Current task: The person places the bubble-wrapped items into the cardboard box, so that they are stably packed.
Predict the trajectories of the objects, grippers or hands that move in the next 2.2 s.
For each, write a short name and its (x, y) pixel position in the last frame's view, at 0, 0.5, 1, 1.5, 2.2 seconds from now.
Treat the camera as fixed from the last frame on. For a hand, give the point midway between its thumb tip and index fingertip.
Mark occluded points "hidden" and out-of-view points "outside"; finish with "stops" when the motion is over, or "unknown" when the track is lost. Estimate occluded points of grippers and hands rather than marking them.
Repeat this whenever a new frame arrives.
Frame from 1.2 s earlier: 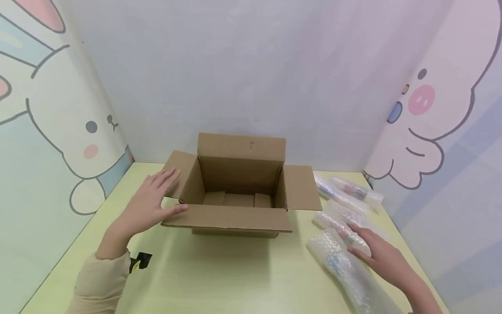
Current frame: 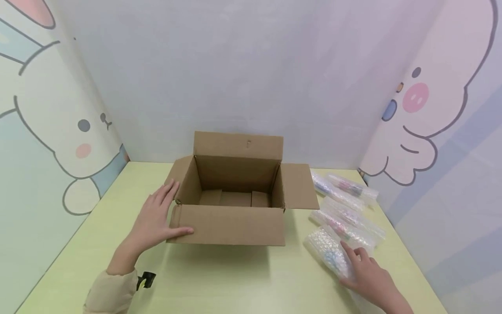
large bubble-wrapped light blue item: (345, 268) (354, 262) (359, 241) (322, 197) (271, 174)
right hand: (343, 266) (350, 260) (359, 243) (321, 200) (268, 173)

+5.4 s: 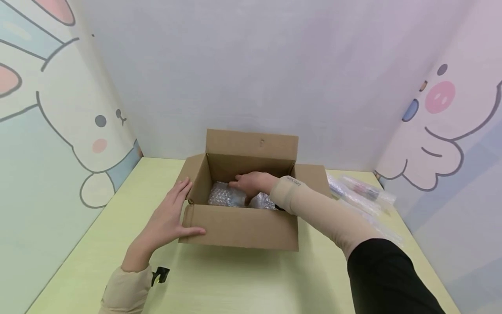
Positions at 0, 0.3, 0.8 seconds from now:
right hand: (235, 198) (235, 198) (232, 187)

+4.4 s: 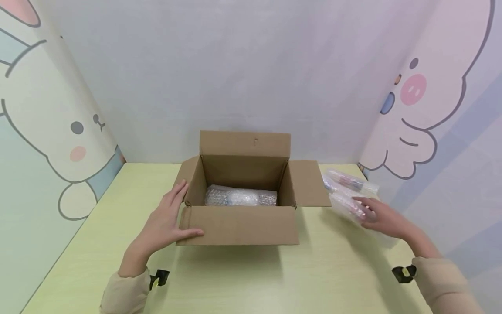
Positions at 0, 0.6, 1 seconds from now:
bubble-wrapped pink item: (361, 215) (365, 166) (308, 146)
right hand: (360, 213) (365, 167) (306, 147)

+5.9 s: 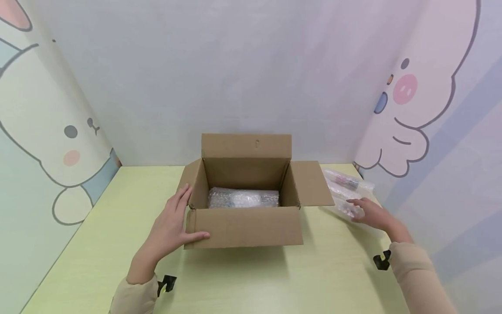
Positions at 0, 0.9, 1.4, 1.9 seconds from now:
bubble-wrapped pale pink item: (355, 212) (359, 199) (364, 169) hidden
right hand: (353, 213) (360, 200) (368, 172) unknown

